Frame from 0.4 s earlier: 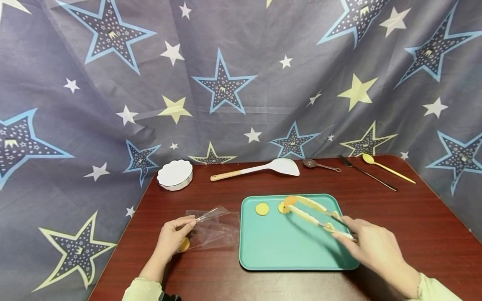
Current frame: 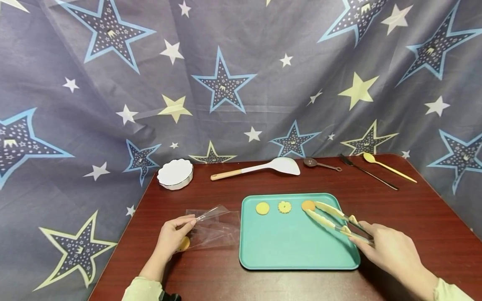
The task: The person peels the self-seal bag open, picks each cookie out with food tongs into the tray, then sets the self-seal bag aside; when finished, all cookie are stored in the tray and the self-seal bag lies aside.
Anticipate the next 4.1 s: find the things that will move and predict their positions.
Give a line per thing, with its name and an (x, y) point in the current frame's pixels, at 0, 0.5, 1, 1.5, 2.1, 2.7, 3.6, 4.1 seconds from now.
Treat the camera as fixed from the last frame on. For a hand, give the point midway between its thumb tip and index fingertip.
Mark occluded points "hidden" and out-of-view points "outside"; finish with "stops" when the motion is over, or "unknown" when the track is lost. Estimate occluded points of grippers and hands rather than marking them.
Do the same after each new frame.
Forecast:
yellow-tipped food tongs: (350, 226) (337, 223) (289, 226) (264, 229) (236, 231) (224, 233) (222, 235) (219, 236)
right hand: (346, 230) (332, 226) (286, 228) (261, 230) (235, 231) (222, 234) (219, 237) (216, 237)

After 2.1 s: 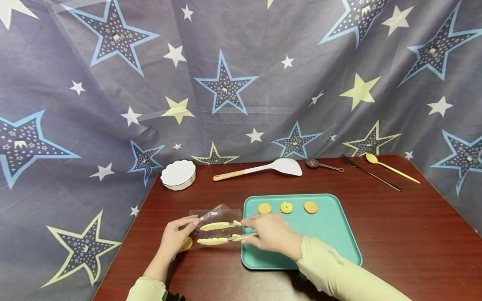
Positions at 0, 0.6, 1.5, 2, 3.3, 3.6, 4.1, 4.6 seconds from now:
yellow-tipped food tongs: (238, 231) (226, 233) (224, 235) (221, 236) (224, 237) (230, 232) (224, 232) (221, 233)
right hand: (236, 231) (225, 233) (221, 237) (218, 237) (222, 237) (228, 233) (222, 234) (218, 234)

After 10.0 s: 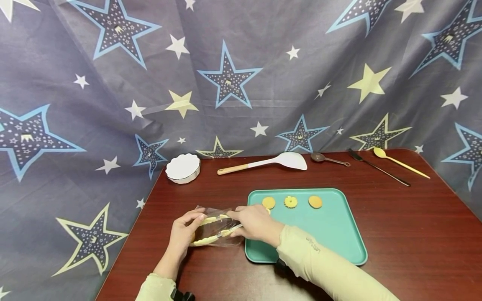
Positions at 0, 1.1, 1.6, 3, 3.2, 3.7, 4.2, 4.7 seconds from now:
yellow-tipped food tongs: (226, 224) (229, 227) (225, 226) (229, 225) (235, 224) (246, 223) (250, 222) (268, 219)
scalloped golden cookie: (192, 237) (192, 234) (193, 233) (196, 229) (200, 228) (208, 228) (209, 229) (226, 222)
right hand: (224, 225) (227, 227) (223, 227) (227, 226) (233, 224) (244, 225) (247, 223) (265, 220)

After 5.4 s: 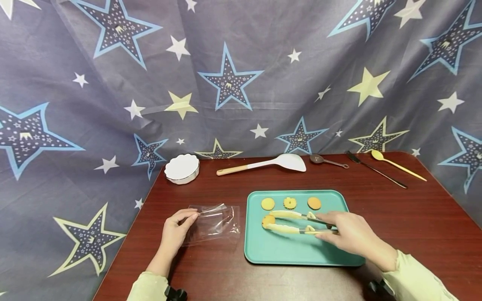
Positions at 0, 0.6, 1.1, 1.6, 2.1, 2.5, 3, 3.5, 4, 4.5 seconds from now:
yellow-tipped food tongs: (313, 223) (317, 221) (323, 220) (323, 220) (324, 219) (325, 219) (358, 208) (390, 219) (393, 222) (394, 224)
clear self-seal bag: (211, 224) (211, 224) (208, 227) (210, 229) (212, 235) (208, 231) (209, 237) (208, 235) (207, 232) (207, 227)
left hand: (194, 213) (193, 214) (199, 219) (203, 218) (203, 230) (205, 227) (210, 233) unknown
right hand: (308, 224) (314, 223) (320, 220) (321, 220) (321, 220) (322, 219) (351, 213) (384, 226) (389, 230) (390, 233)

